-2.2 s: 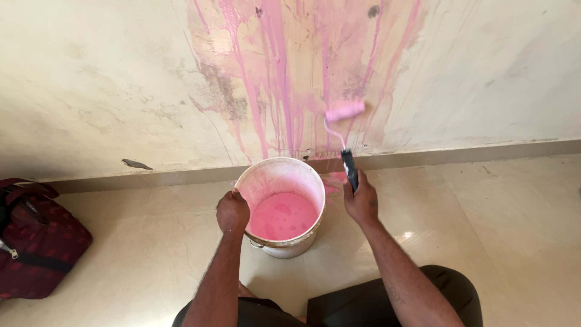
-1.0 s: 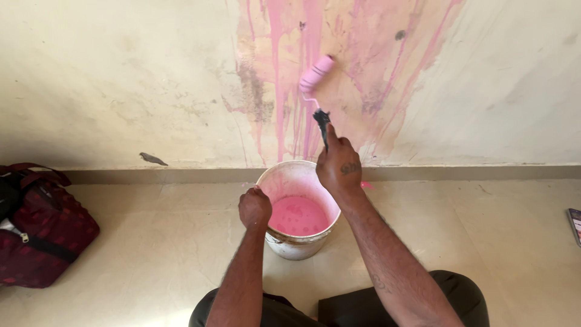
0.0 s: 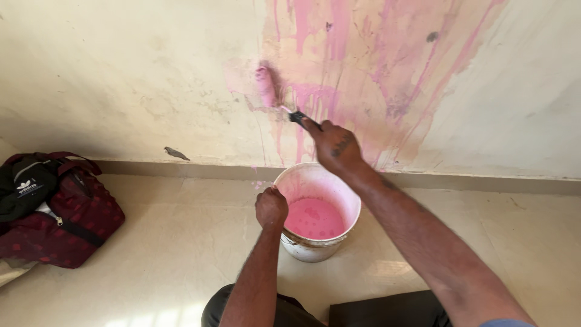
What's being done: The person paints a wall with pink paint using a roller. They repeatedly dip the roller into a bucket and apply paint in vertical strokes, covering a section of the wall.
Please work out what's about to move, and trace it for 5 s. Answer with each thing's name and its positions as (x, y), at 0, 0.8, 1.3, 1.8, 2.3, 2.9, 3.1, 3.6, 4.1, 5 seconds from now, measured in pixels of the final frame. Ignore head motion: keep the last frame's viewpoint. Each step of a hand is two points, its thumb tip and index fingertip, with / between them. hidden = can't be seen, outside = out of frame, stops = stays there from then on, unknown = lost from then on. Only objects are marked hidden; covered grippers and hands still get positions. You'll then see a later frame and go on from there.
small paint roller with black handle: (293, 115) (413, 143) (402, 152) (316, 154) (308, 144) (387, 169) (410, 179) (409, 186) (336, 175) (353, 159)
white bucket of pink paint: (315, 212) (304, 213) (305, 213) (310, 212) (314, 211) (305, 212) (302, 212) (299, 214) (305, 222) (307, 221)
left hand: (274, 187)/(275, 193) (264, 189)/(264, 197) (264, 185)/(265, 194) (270, 185)/(271, 193) (272, 184)/(273, 191) (266, 183)/(266, 192) (264, 185)/(263, 193) (261, 188)/(260, 197) (261, 198)/(261, 203) (264, 196)/(263, 202)
right hand: (321, 138)/(306, 119) (436, 171)/(431, 154) (434, 172)/(419, 158) (342, 165)/(326, 156) (336, 157)/(320, 145) (411, 187)/(405, 168) (434, 199)/(429, 180) (432, 204)/(426, 183) (356, 186)/(349, 171) (381, 174)/(371, 155)

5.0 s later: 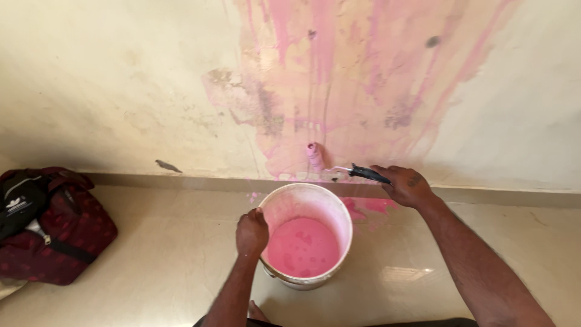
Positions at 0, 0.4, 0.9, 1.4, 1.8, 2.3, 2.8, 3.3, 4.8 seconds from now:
small paint roller with black handle: (353, 170) (420, 176) (455, 174) (334, 153) (274, 132) (335, 86) (487, 93) (392, 95) (507, 40)
right hand: (384, 186)/(373, 165) (449, 198)/(443, 176) (481, 199)/(481, 177) (360, 174)/(353, 152) (299, 149)/(290, 128) (366, 105)/(362, 78) (520, 123)/(526, 96) (421, 119)/(424, 93) (546, 74)/(560, 44)

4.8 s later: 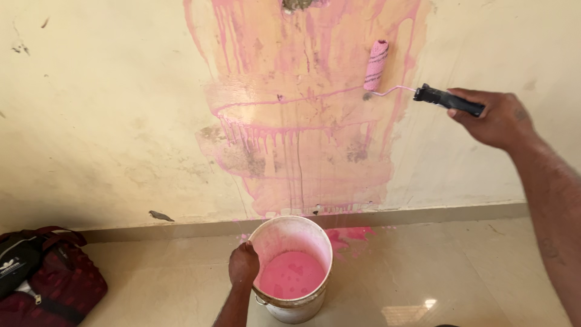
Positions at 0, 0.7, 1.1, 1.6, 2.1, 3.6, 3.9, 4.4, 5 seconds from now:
small paint roller with black handle: (420, 93) (394, 0) (376, 100) (334, 117) (275, 10) (360, 202) (370, 131) (378, 75) (377, 215)
right hand: (450, 114)/(455, 93) (398, 34)/(402, 20) (379, 131)/(388, 118) (343, 144)/(352, 128) (292, 45)/(303, 23) (362, 221)/(370, 211) (373, 157)/(380, 147) (381, 104)/(383, 97) (376, 230)/(379, 239)

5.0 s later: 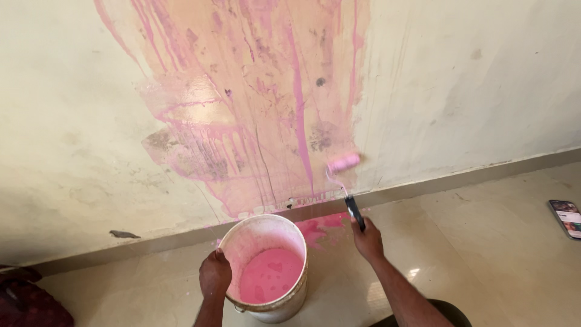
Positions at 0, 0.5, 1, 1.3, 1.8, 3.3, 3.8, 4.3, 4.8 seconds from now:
small paint roller with black handle: (350, 199) (355, 221) (312, 220) (283, 214) (341, 209) (264, 190) (362, 168) (378, 161) (246, 177)
white bucket of pink paint: (263, 267) (261, 268) (263, 268) (265, 268) (263, 269) (271, 267) (266, 266) (264, 266) (275, 263)
right hand: (350, 214)/(354, 222) (359, 238)/(366, 239) (322, 231)/(327, 219) (295, 222)/(298, 213) (355, 220)/(356, 206) (281, 196)/(286, 187) (380, 179)/(383, 168) (396, 174)/(400, 163) (264, 188)/(269, 180)

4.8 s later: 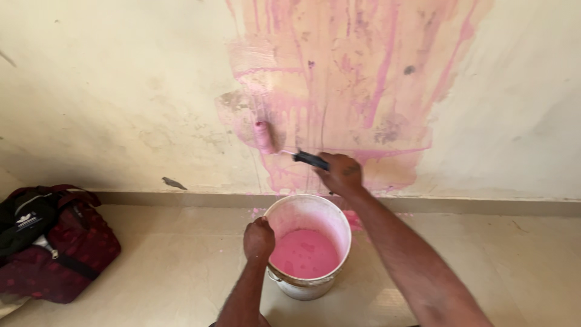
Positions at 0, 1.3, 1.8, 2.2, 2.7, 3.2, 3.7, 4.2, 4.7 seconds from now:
small paint roller with black handle: (298, 155) (500, 143) (357, 120) (268, 101) (377, 83) (516, 84) (382, 71) (275, 51) (377, 42)
right hand: (314, 170)/(320, 164) (522, 164)/(531, 154) (378, 138)/(383, 123) (288, 112)/(293, 107) (402, 100)/(408, 86) (543, 109)/(556, 99) (407, 91)/(412, 77) (300, 65)/(305, 57) (409, 61)/(414, 49)

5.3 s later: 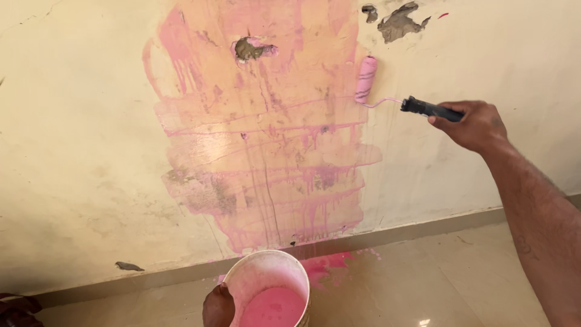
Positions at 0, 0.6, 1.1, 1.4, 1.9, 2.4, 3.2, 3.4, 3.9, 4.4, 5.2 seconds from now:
small paint roller with black handle: (407, 104) (289, 103) (198, 7) (225, 56) (296, 184) (332, 257) (317, 162) (310, 112) (347, 87) (360, 204) (364, 263)
white bucket of pink paint: (266, 292) (272, 288) (277, 287) (278, 294) (273, 302) (266, 306) (266, 304) (266, 302) (266, 303) (264, 305) (264, 308)
left hand: (224, 275)/(228, 282) (227, 273)/(232, 282) (231, 274)/(234, 282) (232, 278)/(235, 285) (227, 279)/(232, 288) (221, 284)/(224, 292) (223, 283)/(226, 292) (223, 283)/(227, 293) (223, 282)/(226, 291) stops
right hand: (432, 122)/(440, 116) (313, 119)/(317, 110) (220, 40)/(221, 51) (241, 84)/(242, 94) (306, 204)/(308, 196) (335, 269)/(338, 262) (328, 186)/(329, 178) (325, 137)/(328, 129) (362, 113)/(360, 112) (366, 220)/(364, 227) (365, 270)/(366, 289)

